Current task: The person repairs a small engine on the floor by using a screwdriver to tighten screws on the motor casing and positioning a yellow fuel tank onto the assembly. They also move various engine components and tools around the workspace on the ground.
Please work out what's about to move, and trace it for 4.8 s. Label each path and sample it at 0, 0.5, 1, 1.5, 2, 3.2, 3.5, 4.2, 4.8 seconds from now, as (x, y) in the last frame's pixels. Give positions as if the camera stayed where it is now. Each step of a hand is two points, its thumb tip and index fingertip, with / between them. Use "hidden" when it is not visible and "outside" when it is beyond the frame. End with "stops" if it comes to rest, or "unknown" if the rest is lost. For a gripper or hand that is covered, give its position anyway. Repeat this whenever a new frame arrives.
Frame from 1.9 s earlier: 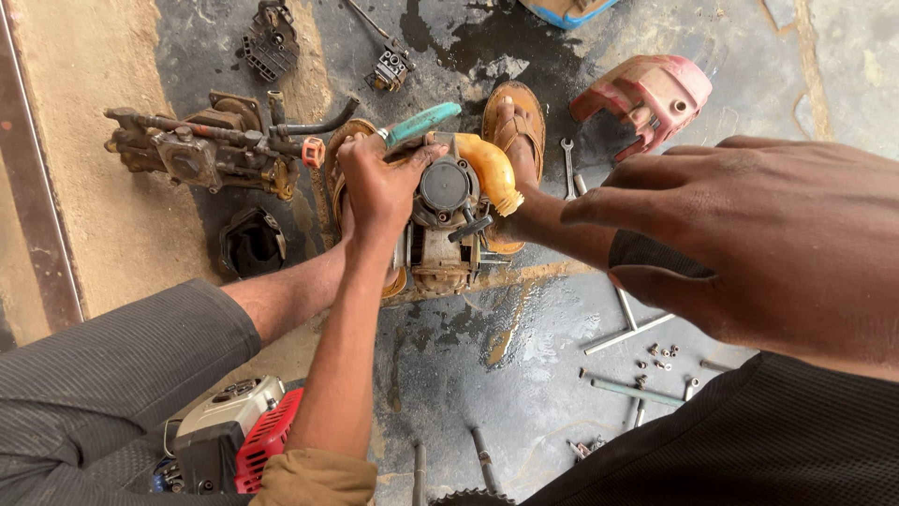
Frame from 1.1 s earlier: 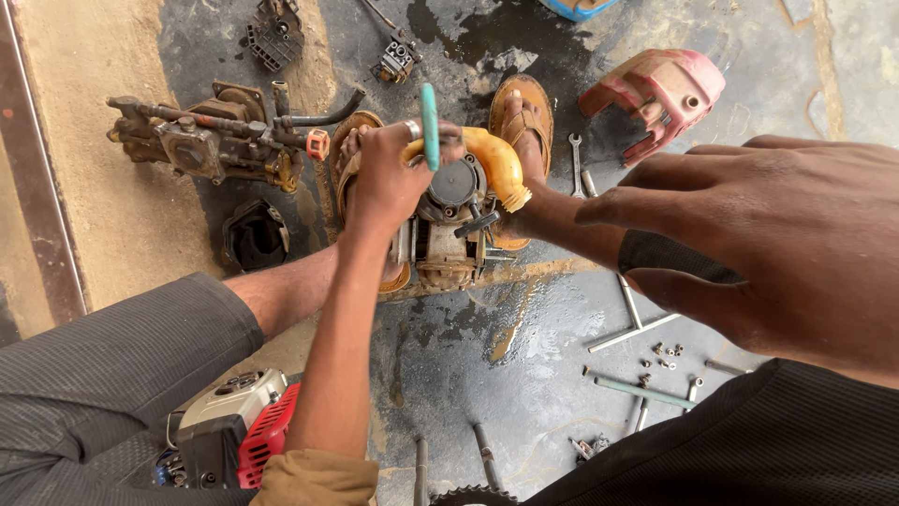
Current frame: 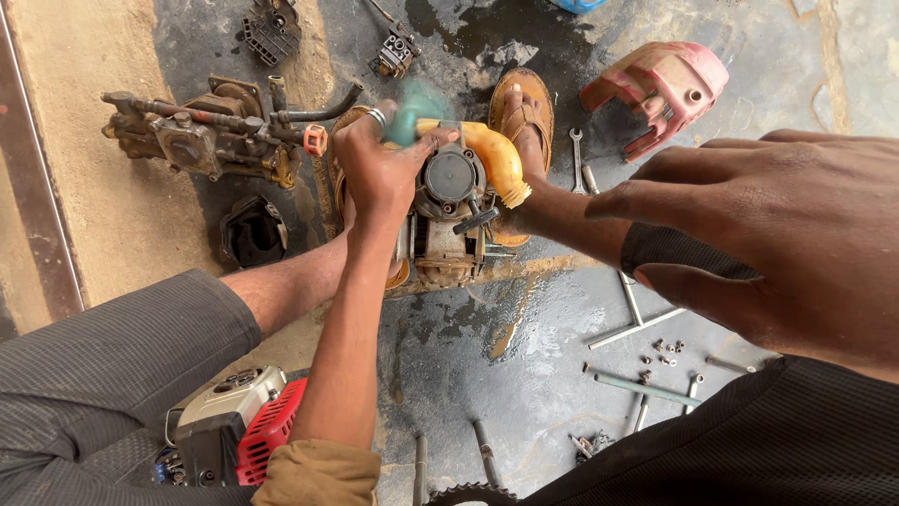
teal T-handle screwdriver: (413, 115) (406, 107) (392, 98) (413, 90) (429, 120) (467, 107) (466, 113) (456, 114) (480, 134)
left hand: (444, 130)/(433, 116) (437, 144)/(437, 124) (430, 146)/(433, 136) (425, 143)/(422, 121) (476, 145)/(466, 141) (468, 140)/(461, 139) (462, 145)/(466, 125) (468, 133)/(471, 132) (467, 132)/(475, 132)
right hand: (655, 287)/(619, 218) (651, 286)/(601, 211) (660, 288)/(614, 214) (656, 288)/(601, 198) (643, 273)/(603, 190) (630, 261)/(595, 166) (477, 129)/(511, 109) (471, 101)/(466, 54) (489, 99)/(452, 113)

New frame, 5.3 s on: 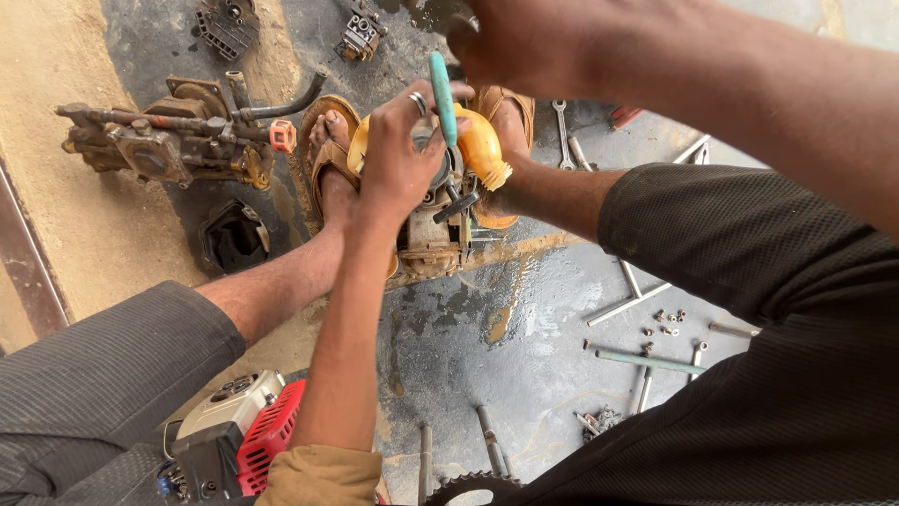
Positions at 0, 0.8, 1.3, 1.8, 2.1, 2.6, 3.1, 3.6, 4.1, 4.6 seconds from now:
teal T-handle screwdriver: (442, 101) (445, 89) (431, 84) (423, 88) (426, 74) (432, 77) (230, 57) (229, 50) (253, 48) (184, 33)
black round recoil starter cover: (444, 171) (444, 171) (444, 171) (444, 171) (444, 171) (444, 171) (444, 171) (420, 169) (451, 128) outside
left hand: (465, 120)/(465, 100) (445, 123)/(454, 100) (449, 116)/(458, 99) (453, 130)/(452, 105) (437, 124)/(432, 112) (426, 130)/(432, 103) (303, 68)/(311, 64) (282, 63)/(283, 50) (267, 44)/(271, 37) (254, 52)/(261, 44)
right hand: (454, 44)/(437, 8) (464, 52)/(436, 17) (474, 57)/(441, 23) (475, 70)/(441, 27) (488, 77)/(452, 22) (501, 68)/(468, 6) (450, 191)/(427, 103) (414, 222)/(393, 142) (427, 195)/(400, 115) (489, 200)/(428, 92)

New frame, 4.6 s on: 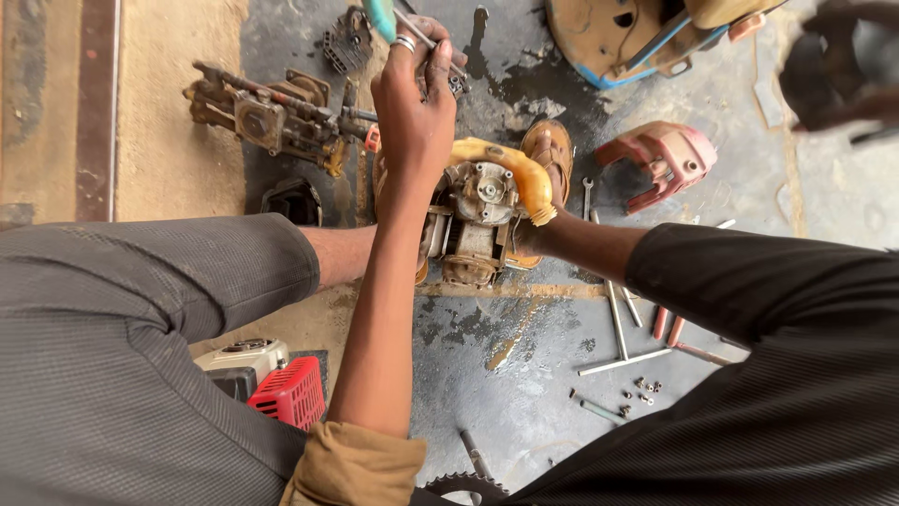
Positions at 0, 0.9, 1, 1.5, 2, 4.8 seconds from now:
teal T-handle screwdriver: (402, 20) (435, 49) (436, 66) (432, 75) (350, 138) hidden
black round recoil starter cover: (840, 67) (573, 339) (575, 344) (566, 329) stops
yellow plastic fuel tank: (506, 159) (506, 159) (506, 159) (506, 159) (506, 159) (484, 74)
left hand: (444, 46)/(448, 43) (534, 88)/(538, 61) (538, 100)/(540, 67) (528, 95)/(522, 58) (410, 127)/(403, 112) unknown
right hand: (578, 196)/(552, 108) (486, 253)/(463, 186) (487, 252)/(463, 186) (484, 258)/(463, 200) (510, 191)/(494, 161) (493, 162)/(465, 148)

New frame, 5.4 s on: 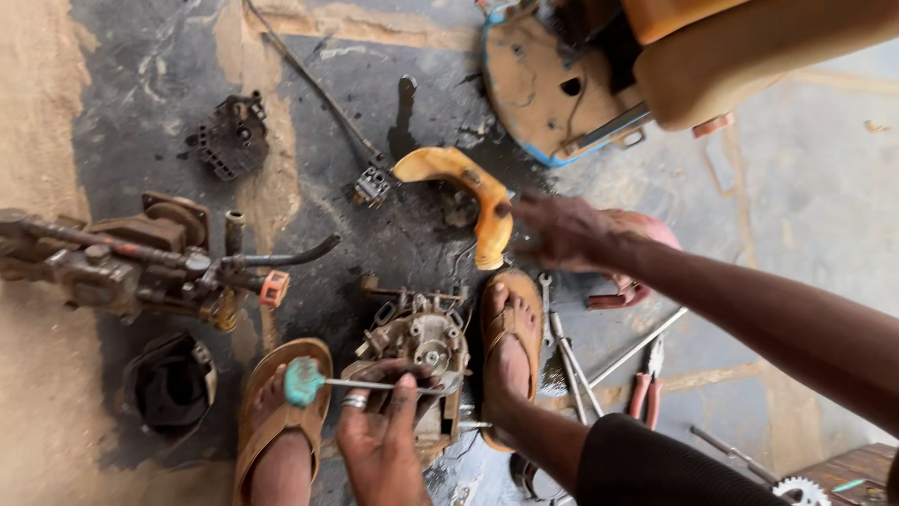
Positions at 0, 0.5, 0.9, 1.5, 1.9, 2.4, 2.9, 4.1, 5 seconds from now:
teal T-handle screwdriver: (344, 382) (362, 391) (365, 390) (366, 388) (299, 402) (296, 416) (317, 441) (329, 386) (301, 394)
yellow plastic fuel tank: (471, 180) (479, 179) (478, 187) (482, 186) (498, 172) (513, 169) stops
small metal engine block: (421, 358) (421, 358) (421, 358) (421, 358) (421, 358) (417, 386) (415, 388) (407, 358) (379, 353)
left hand: (408, 381)/(407, 366) (427, 388)/(426, 377) (427, 388)/(426, 376) (425, 388)/(426, 377) (368, 395)/(371, 380) (335, 430)/(338, 414) (315, 438)/(325, 430) (357, 408)/(362, 393) (352, 385)/(333, 382)
right hand: (518, 247)/(499, 205) (521, 254)/(495, 209) (516, 258)/(500, 211) (532, 238)/(514, 203) (547, 247)/(533, 198) (428, 364)/(421, 325) (444, 429)/(429, 362) (459, 407)/(436, 329) (475, 386)/(449, 308)

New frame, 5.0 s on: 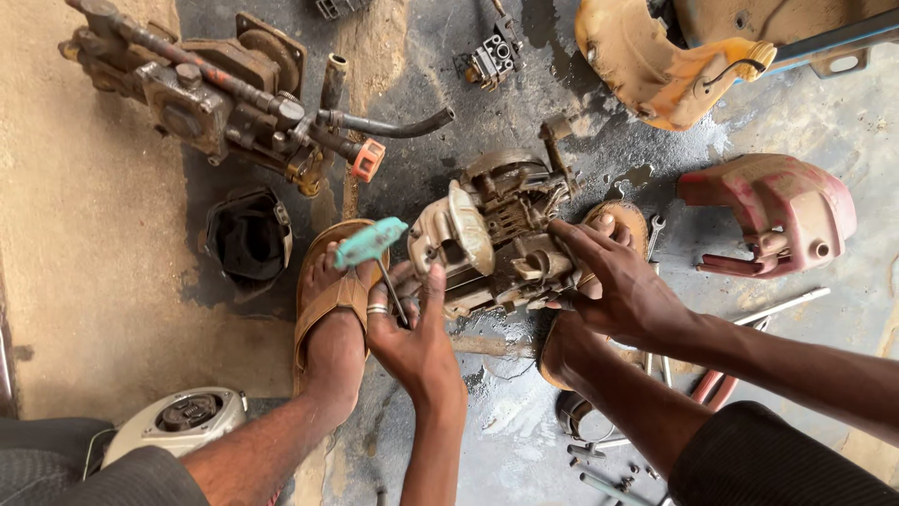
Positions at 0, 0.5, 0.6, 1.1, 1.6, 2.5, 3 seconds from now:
teal T-handle screwdriver: (381, 267) (430, 257) (446, 254) (455, 247) (487, 247) (654, 322) (659, 327)
small metal engine block: (499, 242) (534, 254) (544, 256) (550, 257) (563, 273) (573, 313) (574, 307)
left hand: (436, 272)/(413, 265) (457, 268)/(447, 266) (472, 267)/(464, 275) (462, 264)/(466, 265) (490, 269)/(497, 274) (557, 338)/(552, 309) (546, 357)/(561, 323)
right hand: (556, 308)/(554, 218) (587, 299)/(581, 254) (587, 296)/(581, 252) (591, 292)/(588, 261) (609, 277)/(608, 259) (676, 347)/(637, 295) (716, 357)/(685, 290)

